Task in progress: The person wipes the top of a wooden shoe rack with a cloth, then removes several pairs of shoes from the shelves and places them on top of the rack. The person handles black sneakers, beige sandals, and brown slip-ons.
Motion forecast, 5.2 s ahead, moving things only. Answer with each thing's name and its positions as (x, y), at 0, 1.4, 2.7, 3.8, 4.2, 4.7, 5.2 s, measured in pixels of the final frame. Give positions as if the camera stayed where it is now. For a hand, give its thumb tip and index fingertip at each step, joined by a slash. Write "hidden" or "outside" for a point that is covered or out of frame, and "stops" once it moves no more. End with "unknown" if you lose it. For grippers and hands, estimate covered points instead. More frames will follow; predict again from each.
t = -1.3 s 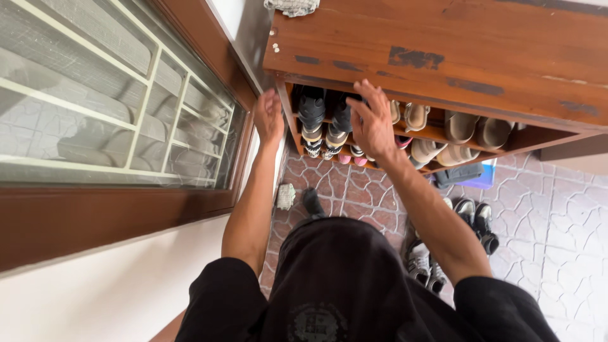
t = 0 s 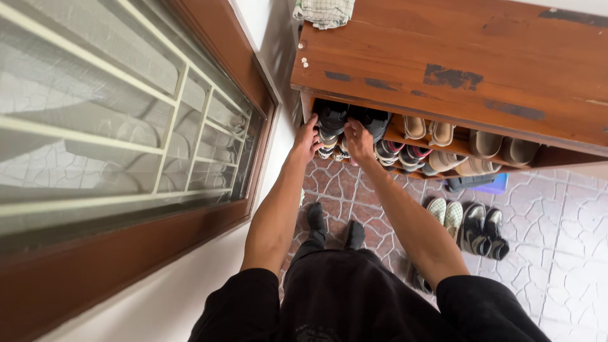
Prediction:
black sneaker: (372, 122) (367, 138) (353, 218) (495, 276) (577, 236) outside outside
left hand: (315, 116)/(314, 124) (360, 128)/(360, 133) (350, 282)/(338, 235) outside outside/(591, 310) outside outside
right hand: (345, 119)/(345, 115) (380, 122)/(382, 125) (363, 260)/(369, 228) outside outside outside outside

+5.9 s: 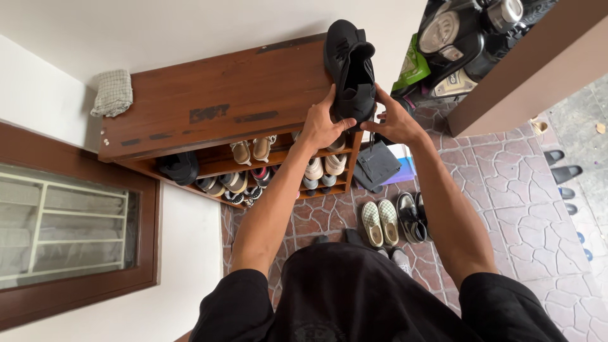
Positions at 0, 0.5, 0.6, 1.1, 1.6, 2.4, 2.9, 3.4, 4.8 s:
left hand: (359, 122)/(333, 84) (364, 115)/(335, 77) (362, 116)/(334, 78) (360, 111)/(333, 76) (334, 128)/(324, 104) (195, 265)/(190, 254) (168, 270)/(161, 260) (163, 224)/(155, 214) (162, 177)/(175, 177)
right hand: (361, 128)/(375, 82) (366, 121)/(375, 73) (366, 121)/(376, 72) (365, 114)/(373, 71) (363, 117)/(378, 88) (250, 223)/(253, 210) (215, 243)/(217, 233) (184, 212)/(186, 198) (148, 176)/(164, 174)

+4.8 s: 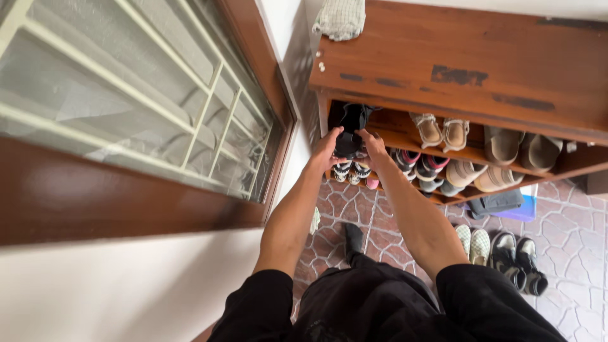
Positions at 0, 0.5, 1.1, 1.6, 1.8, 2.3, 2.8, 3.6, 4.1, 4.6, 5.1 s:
black sneaker: (351, 130) (353, 152) (346, 218) (361, 248) (391, 254) (476, 240) (555, 232) outside outside outside outside
left hand: (341, 129)/(343, 133) (338, 175)/(337, 172) (326, 280)/(321, 241) (344, 339)/(339, 276) outside/(368, 282) outside/(454, 272) (554, 330)/(545, 260) outside/(607, 136) outside outside outside
right hand: (354, 125)/(356, 128) (352, 180)/(359, 166) (350, 265)/(354, 243) (374, 313)/(380, 281) outside/(408, 299) outside/(509, 304) outside/(595, 292) outside outside outside outside

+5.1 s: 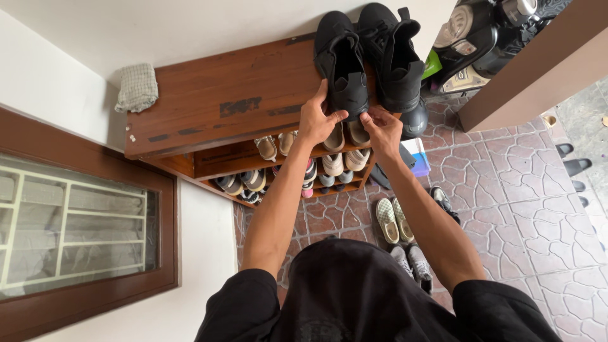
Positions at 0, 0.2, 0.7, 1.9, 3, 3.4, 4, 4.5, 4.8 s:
black sneaker: (342, 65) (341, 62) (348, 99) stops
left hand: (350, 112)/(324, 77) (350, 111)/(323, 78) (334, 131)/(320, 106) (265, 292)/(260, 283) (247, 312)/(247, 304) (244, 249)/(246, 244) (254, 169)/(257, 165) (258, 159)/(261, 156) (258, 158)/(262, 155)
right hand: (361, 113)/(366, 110) (360, 111)/(364, 112) (363, 148)/(365, 144) (318, 267)/(317, 262) (292, 311)/(296, 301) (272, 242)/(273, 236) (260, 171)/(257, 166) (255, 165)/(251, 156) (246, 162)/(244, 156)

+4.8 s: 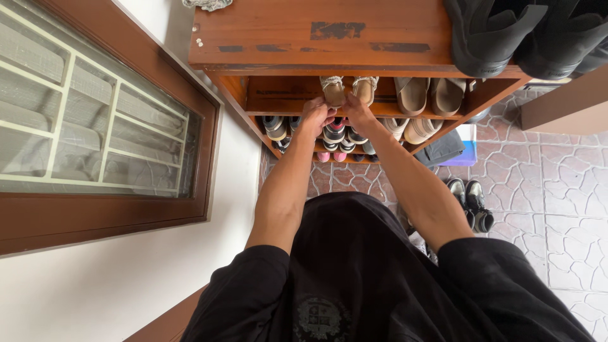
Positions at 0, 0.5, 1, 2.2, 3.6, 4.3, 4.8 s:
beige heeled sandal with bow: (333, 91) (327, 93) (315, 105) (308, 209) (339, 110) (354, 30) (356, 4)
left hand: (330, 102)/(334, 100) (324, 109)/(327, 104) (311, 134)/(314, 130) (295, 269)/(297, 242) (328, 170)/(325, 142) (345, 81)/(341, 60) (348, 41)/(346, 24)
right hand: (337, 96)/(333, 90) (324, 105)/(320, 101) (312, 139)/(307, 131) (310, 272)/(316, 247) (343, 175)/(348, 150) (361, 83)/(362, 65) (363, 44)/(364, 31)

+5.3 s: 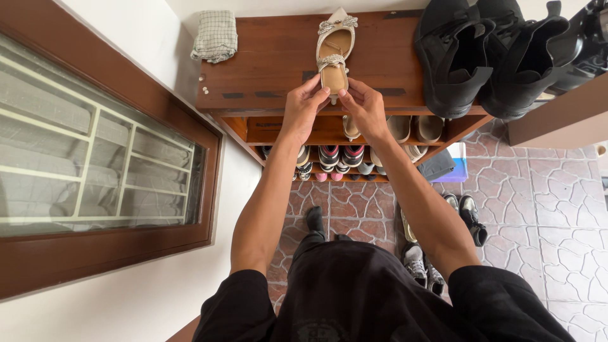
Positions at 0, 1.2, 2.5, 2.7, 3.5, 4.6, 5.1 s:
left hand: (327, 89)/(323, 74) (303, 136)/(305, 129) (260, 314)/(262, 312) (260, 320)/(261, 317) (293, 234)/(296, 231) (336, 131)/(338, 134) (347, 127)/(348, 130)
right hand: (341, 90)/(342, 79) (355, 138)/(357, 127) (347, 339)/(349, 331) outside/(354, 337) (361, 272)/(359, 265) (365, 126)/(363, 126) (358, 118)/(355, 117)

